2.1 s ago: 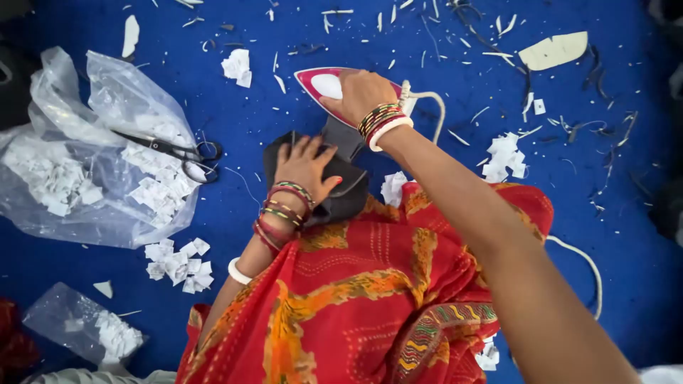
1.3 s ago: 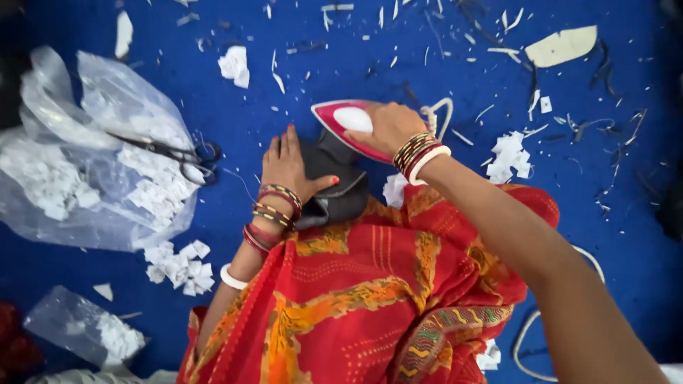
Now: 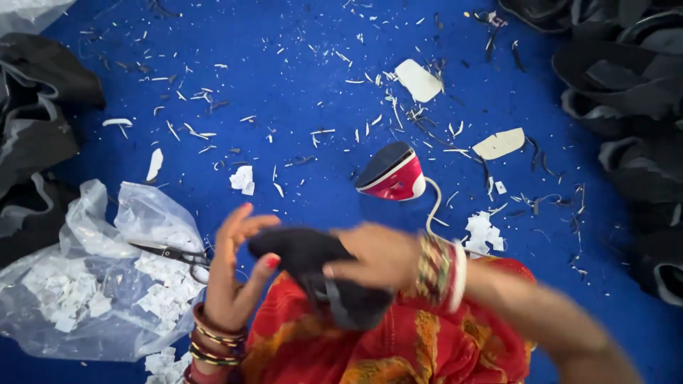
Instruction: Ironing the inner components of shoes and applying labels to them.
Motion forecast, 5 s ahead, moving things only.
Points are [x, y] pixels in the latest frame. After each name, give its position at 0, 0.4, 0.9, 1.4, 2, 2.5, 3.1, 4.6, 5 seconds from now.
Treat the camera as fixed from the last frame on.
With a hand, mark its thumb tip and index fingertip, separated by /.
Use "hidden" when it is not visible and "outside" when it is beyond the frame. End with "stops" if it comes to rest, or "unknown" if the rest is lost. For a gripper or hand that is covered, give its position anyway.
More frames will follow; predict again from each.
black shoe upper with grey tongue: [658, 267] [658, 267] outside [537, 261] [280, 249] [293, 304] [323, 259] [310, 252] [312, 251]
left hand: [275, 257]/[251, 213] [245, 242]/[214, 205] [264, 250]/[256, 220] [335, 281]/[334, 231] [244, 271]/[267, 249] [243, 283]/[262, 230] [330, 253]/[318, 240] [337, 255]/[321, 209] [341, 257]/[321, 205]
right hand: [329, 260]/[330, 242] [427, 86]/[426, 73] [635, 282]/[636, 271] unknown

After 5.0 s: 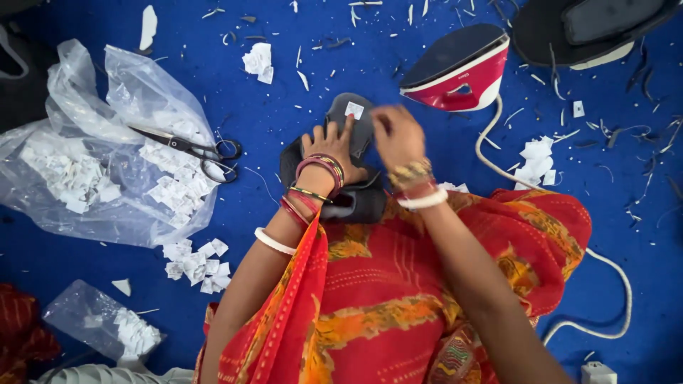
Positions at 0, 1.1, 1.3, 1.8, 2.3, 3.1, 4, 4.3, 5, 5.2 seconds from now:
pink and white electric iron: [459, 73] [374, 70] [367, 86] [359, 92] [354, 89] [477, 80] stops
black shoe upper with grey tongue: [336, 169] [334, 161] [332, 171] [339, 176] [338, 177] [348, 193] hidden hidden hidden hidden
black shoe upper with grey tongue: [587, 27] [587, 27] [587, 27] [587, 27] [587, 27] [587, 27] [587, 27] [598, 30] [417, 92] [295, 188]
small white label: [353, 110] [355, 103] [355, 103] hidden hidden [372, 129] hidden hidden hidden hidden
left hand: [364, 179]/[348, 113] [359, 165]/[351, 146] [355, 168]/[351, 149] [352, 180]/[290, 121] [349, 184]/[293, 122] [341, 168]/[345, 151] [275, 174]/[270, 126] [278, 173]/[275, 128] [314, 168]/[305, 141] [276, 216]/[269, 177]
right hand: [376, 119]/[374, 114] [344, 80]/[372, 58] [337, 90]/[365, 75] [331, 92]/[355, 74] [328, 84]/[355, 67] [520, 128]/[498, 124] outside [614, 60]/[632, 52] [490, 157]/[514, 134] [352, 197]/[368, 189]

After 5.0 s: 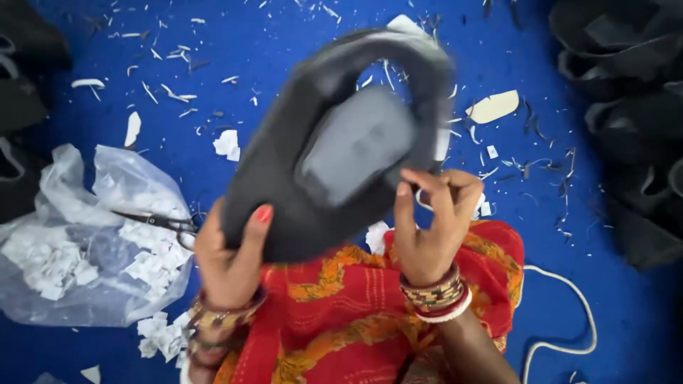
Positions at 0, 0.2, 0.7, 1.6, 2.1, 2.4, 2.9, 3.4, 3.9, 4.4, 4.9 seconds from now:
pink and white electric iron: [398, 133] [398, 133] [398, 133] [398, 133] [398, 133] [398, 133] [398, 133] [336, 161] [329, 166] [333, 163] [317, 141]
black shoe upper with grey tongue: [336, 149] [257, 237] [276, 206] [277, 200] [274, 201] [272, 204] [273, 204] [269, 204] [268, 208] [271, 203] [269, 201]
small white label: hidden hidden hidden [502, 186] [324, 168] stops
left hand: [262, 214]/[254, 196] [234, 255]/[228, 227] [287, 219]/[306, 193] [318, 197]/[307, 184] [316, 199]/[307, 177] [315, 201]/[313, 168] [318, 202]/[311, 170] [318, 202]/[312, 172] [317, 210]/[304, 187] [321, 213]/[272, 173] [318, 215]/[275, 172]
right hand: [392, 187]/[400, 167] [304, 237]/[318, 229] [329, 199]/[332, 199] [501, 187]/[501, 178] [328, 164]/[327, 161] [323, 162]/[325, 159] [388, 158]/[422, 147] [315, 158]/[342, 142] [305, 163]/[326, 148] [310, 165]/[329, 150] [296, 138]/[316, 122]

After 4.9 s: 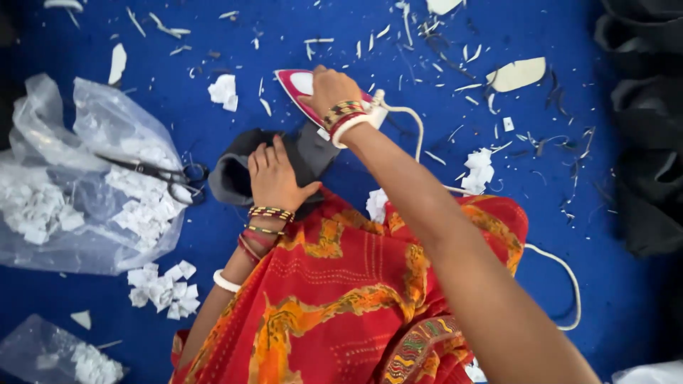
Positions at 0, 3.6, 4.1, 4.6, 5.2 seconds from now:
pink and white electric iron: [323, 101] hidden [407, 106] stops
black shoe upper with grey tongue: hidden outside outside outside [339, 161]
right hand: [299, 97]/[323, 80] outside outside [648, 28]/outside [406, 232]/[383, 228]

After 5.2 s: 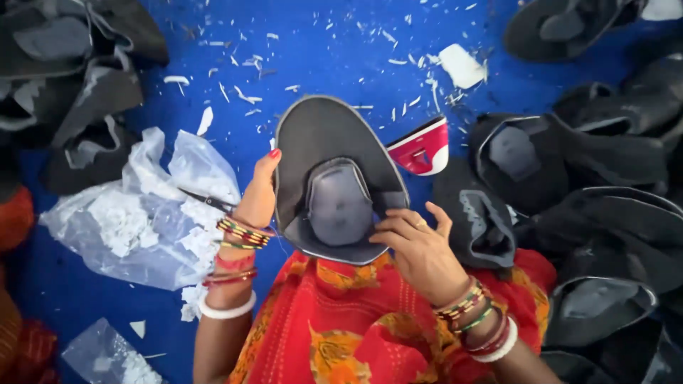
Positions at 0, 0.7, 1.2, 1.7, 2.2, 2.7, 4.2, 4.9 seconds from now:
pink and white electric iron: [420, 148] [420, 148] [420, 148] [420, 148] [420, 148] [420, 148] [349, 173] [346, 162]
black shoe upper with grey tongue: [337, 181] [302, 227] [313, 209] [308, 214] stops
small white label: hidden hidden hidden [380, 218] [337, 182] [338, 181] hidden hidden
left hand: [275, 158]/[300, 160] [300, 205]/[315, 191] [334, 227]/[338, 209] [332, 223]/[335, 198] [334, 220]/[333, 190] [334, 220]/[339, 187] [332, 223]/[332, 210] [329, 221]/[332, 207]
right hand: [399, 250]/[374, 242] [314, 217]/[300, 202] [406, 232]/[395, 224] [391, 219]/[393, 217] [336, 176]/[330, 169] [342, 180]/[337, 176] [324, 168]/[348, 160] [321, 156]/[346, 150]

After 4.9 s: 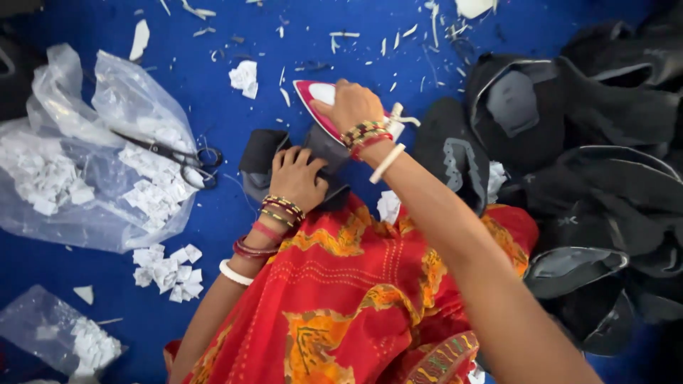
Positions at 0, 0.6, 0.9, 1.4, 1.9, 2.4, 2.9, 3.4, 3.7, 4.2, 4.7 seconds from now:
pink and white electric iron: [344, 112] [388, 89] [396, 77] stops
black shoe upper with grey tongue: [290, 167] [295, 171] [297, 166] [574, 44] hidden hidden hidden hidden hidden hidden hidden
black shoe upper with grey tongue: [452, 158] [452, 158] [452, 158] [452, 158] [445, 159] [503, 209] [331, 165] [305, 204] [327, 155] [324, 157] [319, 159]
small white label: hidden [327, 149] [310, 135] hidden hidden hidden hidden hidden hidden hidden hidden
small white label: hidden hidden hidden hidden hidden hidden hidden hidden hidden [503, 164] [372, 146]
left hand: [322, 179]/[324, 163] [315, 206]/[318, 161] [295, 194]/[304, 172] [273, 215]/[281, 172] [281, 198]/[291, 164] [327, 192]/[328, 142] [257, 155]/[285, 141] [310, 178]/[309, 118] [333, 172]/[342, 144] [331, 176]/[336, 148] [333, 179]/[336, 144]
right hand: [313, 102]/[344, 95] [430, 96]/[405, 102] [383, 179]/[391, 149] [547, 69]/[519, 72] [428, 214]/[456, 185] [553, 276]/[554, 248] [433, 193]/[435, 171] [312, 188]/[296, 166] [428, 159]/[417, 148] [512, 166]/[511, 155] [380, 143]/[376, 135]

